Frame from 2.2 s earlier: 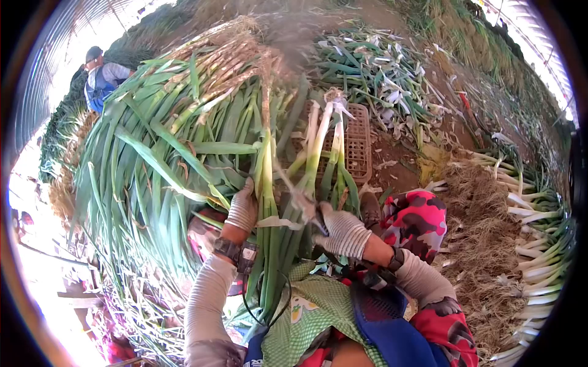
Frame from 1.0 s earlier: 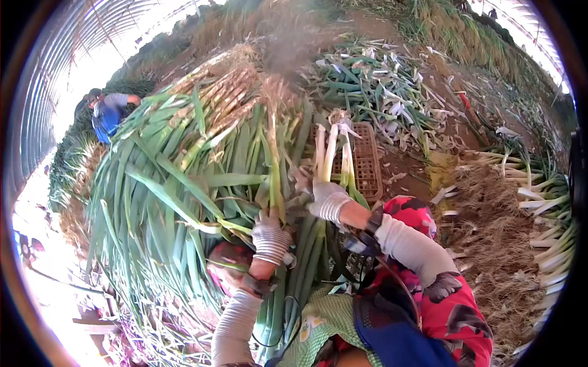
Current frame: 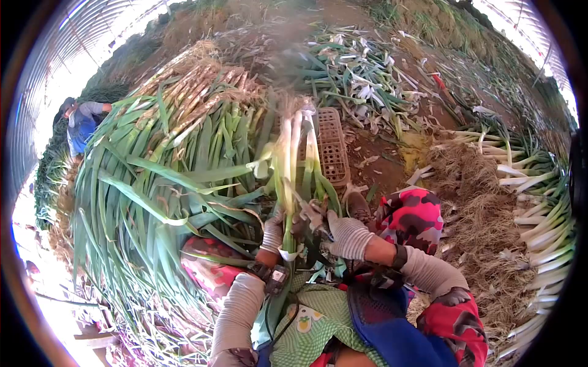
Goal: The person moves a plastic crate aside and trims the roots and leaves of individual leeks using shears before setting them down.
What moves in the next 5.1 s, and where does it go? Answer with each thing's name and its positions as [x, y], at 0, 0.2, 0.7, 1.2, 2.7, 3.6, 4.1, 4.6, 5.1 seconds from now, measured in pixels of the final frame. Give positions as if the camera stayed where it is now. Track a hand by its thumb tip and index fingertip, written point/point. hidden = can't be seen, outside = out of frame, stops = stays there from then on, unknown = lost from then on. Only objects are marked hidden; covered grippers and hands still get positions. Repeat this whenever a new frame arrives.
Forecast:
metal shears: [311, 215] [303, 190] [303, 166] [286, 148] [266, 167] [329, 137] [321, 210] [315, 227] [315, 220]
leek with green leaves: [288, 197] [289, 197] [273, 189] [273, 193] [274, 176] stops
leek with green leaves: hidden hidden hidden hidden hidden [281, 124] [300, 186] [294, 196] [297, 189]
left hand: [288, 210]/[296, 201] [284, 209]/[295, 204] [268, 212]/[281, 212] [268, 212]/[282, 214] [218, 149]/[216, 145] [276, 149]/[275, 135] [297, 207]/[286, 192] [281, 202]/[276, 184] [291, 206]/[286, 198]
right hand: [328, 239]/[336, 214] [316, 209]/[322, 191] [313, 189]/[321, 174] [294, 162]/[298, 155] [284, 183]/[287, 160] [325, 163]/[324, 163] [331, 233]/[340, 211] [323, 251]/[334, 232] [322, 245]/[332, 226]

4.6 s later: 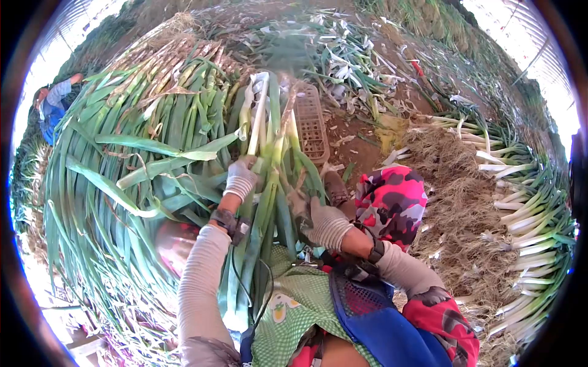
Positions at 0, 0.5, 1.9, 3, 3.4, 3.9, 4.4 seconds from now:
metal shears: [299, 206] [298, 198] [292, 162] [302, 131] [302, 108] [271, 132] [272, 128]
left hand: [259, 180]/[254, 161] [271, 184]/[265, 176] [269, 206]/[265, 196] [274, 200]/[264, 191] [280, 197]/[267, 192] [177, 112]/[169, 105] [211, 113]/[194, 96]
right hand: [308, 231]/[318, 210] [306, 224]/[316, 205] [300, 185]/[304, 164] [309, 148]/[315, 138] [303, 126]/[302, 118] [283, 160]/[289, 142] [282, 157]/[289, 133]

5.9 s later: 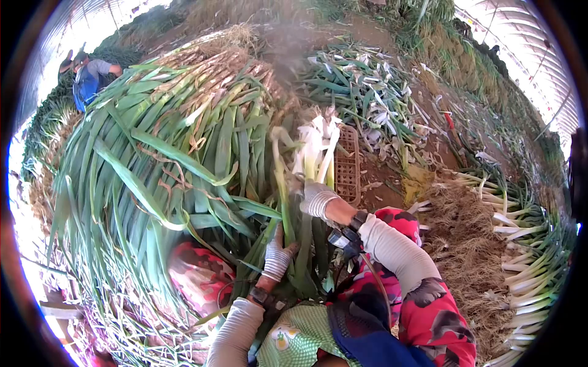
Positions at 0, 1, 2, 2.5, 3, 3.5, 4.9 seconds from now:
metal shears: [296, 184] [339, 199] [348, 186] [351, 193] [331, 157] [303, 180] [348, 187]
leek with green leaves: [286, 213] [304, 187] [325, 193] [321, 198] [309, 194] [307, 203] hidden
left hand: [298, 245]/[280, 223] [303, 216]/[293, 187] [323, 232]/[318, 203] [316, 223]/[308, 201] [310, 223]/[297, 203] [271, 159]/[261, 147] [269, 178]/[259, 171]
right hand: [305, 201]/[312, 193] [349, 223]/[353, 207] [354, 206]/[359, 196] [360, 216]/[366, 204] [332, 174]/[335, 170] [315, 210]/[314, 191] [348, 203]/[351, 193]

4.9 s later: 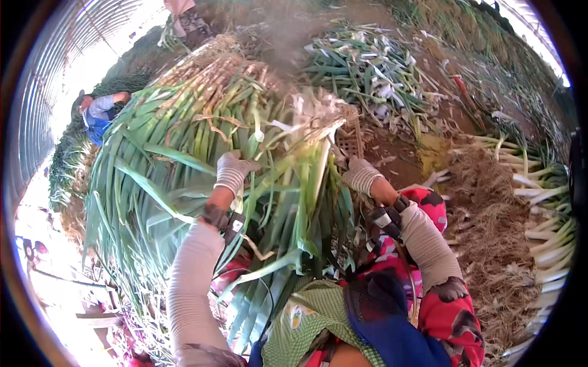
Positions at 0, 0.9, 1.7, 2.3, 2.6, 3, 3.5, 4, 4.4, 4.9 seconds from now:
metal shears: [339, 161] [308, 214] [316, 197] [326, 199] [322, 199] [315, 146] [311, 151] [307, 162] [288, 173] [308, 152]
leek with green leaves: [280, 165] [272, 173] [286, 172] [295, 181] [297, 188] [299, 182] [293, 182] [302, 188] [303, 176] hidden
leek with green leaves: hidden hidden hidden hidden hidden hidden hidden hidden [199, 120] [249, 157]
left hand: [259, 164]/[252, 159] [262, 210]/[256, 184] [266, 94]/[253, 95] [293, 203]/[292, 191] [302, 213]/[296, 199] [304, 213]/[300, 199] [289, 202]/[291, 192] [304, 218]/[299, 203] [212, 135]/[196, 131] [250, 176]/[240, 165]
right hand: [340, 177]/[345, 167] [320, 233]/[330, 214] [325, 218]/[331, 200] [337, 223]/[345, 205] [332, 218]/[341, 202] [322, 161]/[326, 155] [319, 163]/[326, 156] [322, 178]/[312, 157] [304, 199]/[306, 175] [310, 145]/[298, 146]

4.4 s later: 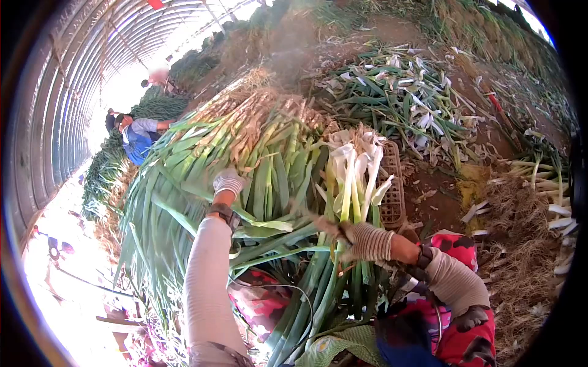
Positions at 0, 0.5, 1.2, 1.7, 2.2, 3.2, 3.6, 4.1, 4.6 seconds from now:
metal shears: [327, 227] [348, 201] [348, 280] [353, 236] [350, 196] [371, 193] [331, 222] [334, 200] [338, 252]
leek with green leaves: [237, 163] [288, 210] [333, 239] [326, 235] [330, 230] [343, 238] [305, 222] [305, 222] hidden
leek with green leaves: hidden hidden hidden hidden hidden hidden [240, 160] [237, 171] [313, 240]
left hand: [250, 178]/[234, 173] [288, 226]/[279, 214] [330, 248]/[330, 246] [330, 247]/[327, 243] [329, 246]/[324, 238] [342, 263]/[336, 242] [241, 170]/[237, 165] [241, 182]/[234, 172] [318, 267]/[304, 251]
right hand: [342, 253]/[345, 227] [350, 194]/[338, 194] [355, 301]/[349, 275] [359, 253]/[368, 239] [354, 213]/[355, 204] [370, 207]/[370, 195] [340, 252]/[345, 229] [342, 232]/[351, 212] [347, 280]/[354, 256]

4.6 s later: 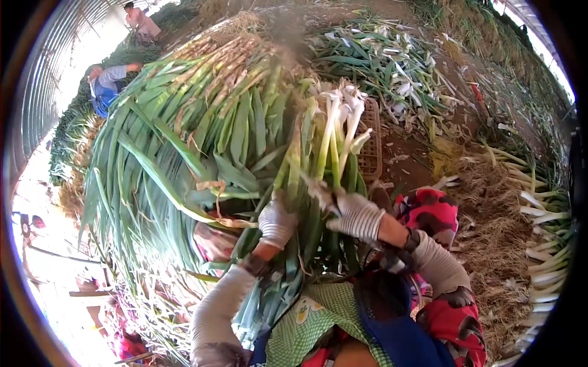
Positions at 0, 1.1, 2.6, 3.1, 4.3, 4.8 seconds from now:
metal shears: [321, 194] [318, 146] [317, 143] [350, 193] [345, 128] [347, 120]
leek with green leaves: [292, 182] [302, 172] [298, 158] hidden hidden hidden
leek with green leaves: hidden hidden [216, 114] [299, 172] [312, 152] [307, 159]
left hand: [296, 212]/[281, 194] [310, 213]/[293, 191] [219, 131]/[207, 123] [301, 182]/[289, 169] [303, 176]/[304, 164] [306, 154]/[300, 143]
right hand: [330, 224]/[336, 199] [325, 163]/[320, 155] [322, 177]/[334, 161] [349, 220]/[359, 202] [349, 143]/[356, 144] [347, 141]/[358, 133]

